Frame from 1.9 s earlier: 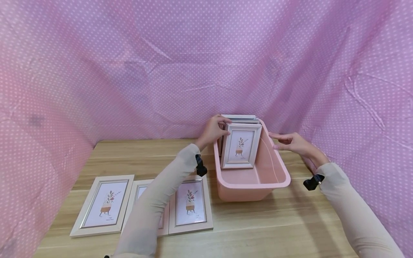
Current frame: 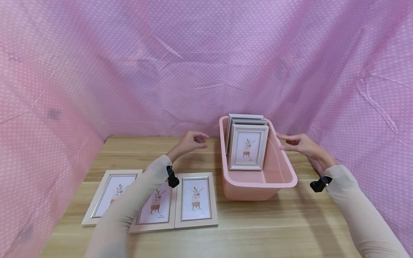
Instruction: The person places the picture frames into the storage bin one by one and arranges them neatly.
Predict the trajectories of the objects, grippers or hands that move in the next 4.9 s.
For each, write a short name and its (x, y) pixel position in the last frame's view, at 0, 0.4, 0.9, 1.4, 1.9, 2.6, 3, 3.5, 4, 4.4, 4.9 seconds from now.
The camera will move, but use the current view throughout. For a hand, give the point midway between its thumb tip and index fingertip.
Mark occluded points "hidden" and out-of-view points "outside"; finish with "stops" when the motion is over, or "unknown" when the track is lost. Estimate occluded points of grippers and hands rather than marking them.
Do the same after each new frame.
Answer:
left hand: (206, 142) (194, 159) (189, 167) (187, 172) (187, 175) (186, 177) (187, 179) (188, 179) (190, 177) (192, 176) (191, 173)

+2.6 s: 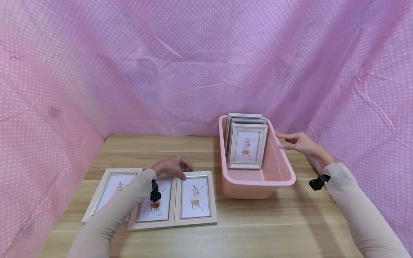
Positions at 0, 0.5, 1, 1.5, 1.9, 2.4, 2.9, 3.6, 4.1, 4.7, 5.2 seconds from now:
cream picture frame with plant print: (195, 198) (195, 198) (196, 198) (196, 196) (197, 194) (197, 193) (197, 192) (196, 188) (196, 187) stops
left hand: (187, 176) (187, 178) (188, 178) (190, 176) (192, 175) (191, 172) (191, 170) (190, 166) (189, 163) (189, 160) (189, 159)

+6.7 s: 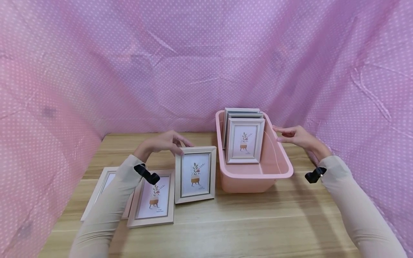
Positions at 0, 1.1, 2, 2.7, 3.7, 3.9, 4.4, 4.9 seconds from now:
cream picture frame with plant print: (196, 174) (189, 151) (190, 135) (195, 127) (227, 116) (233, 115) (243, 114) (246, 121)
left hand: (186, 152) (175, 129) (174, 108) (178, 100) (209, 89) (217, 90) (227, 91) (233, 99)

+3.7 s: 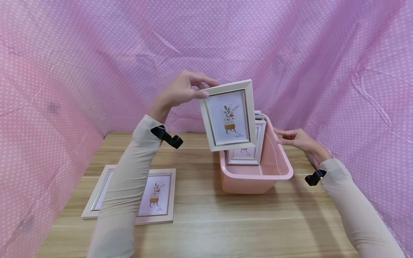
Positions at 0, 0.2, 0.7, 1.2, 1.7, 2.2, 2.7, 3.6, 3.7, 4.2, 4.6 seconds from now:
cream picture frame with plant print: (229, 116) (235, 115) (245, 115) (247, 121) (247, 132) (246, 138) (245, 142) (242, 145) stops
left hand: (212, 90) (220, 91) (229, 92) (235, 100) (239, 110) (239, 116) (238, 123) (236, 128) stops

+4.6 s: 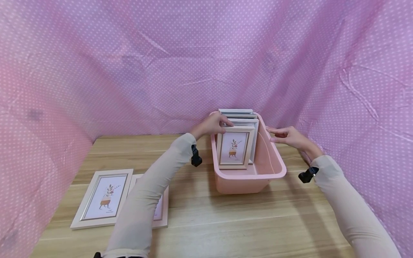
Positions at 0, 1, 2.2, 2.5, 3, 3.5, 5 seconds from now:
left hand: (228, 129) (227, 129) (226, 126) (225, 125) (217, 125) (198, 132) (147, 164)

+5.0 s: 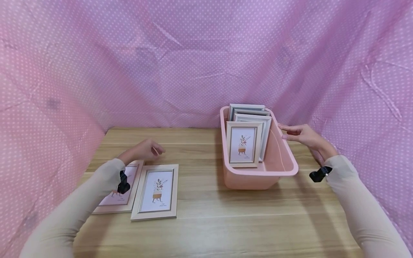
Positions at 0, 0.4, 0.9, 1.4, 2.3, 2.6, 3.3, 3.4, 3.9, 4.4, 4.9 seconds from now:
cream picture frame with plant print: (157, 191) (157, 191) (158, 185) (159, 182) (159, 181) (159, 179) (161, 177) (161, 177) (162, 175) (167, 173) (172, 164)
left hand: (158, 157) (152, 167) (154, 164) (154, 163) (154, 160) (155, 157) (156, 151) (156, 151) (157, 150) (163, 147) (167, 140)

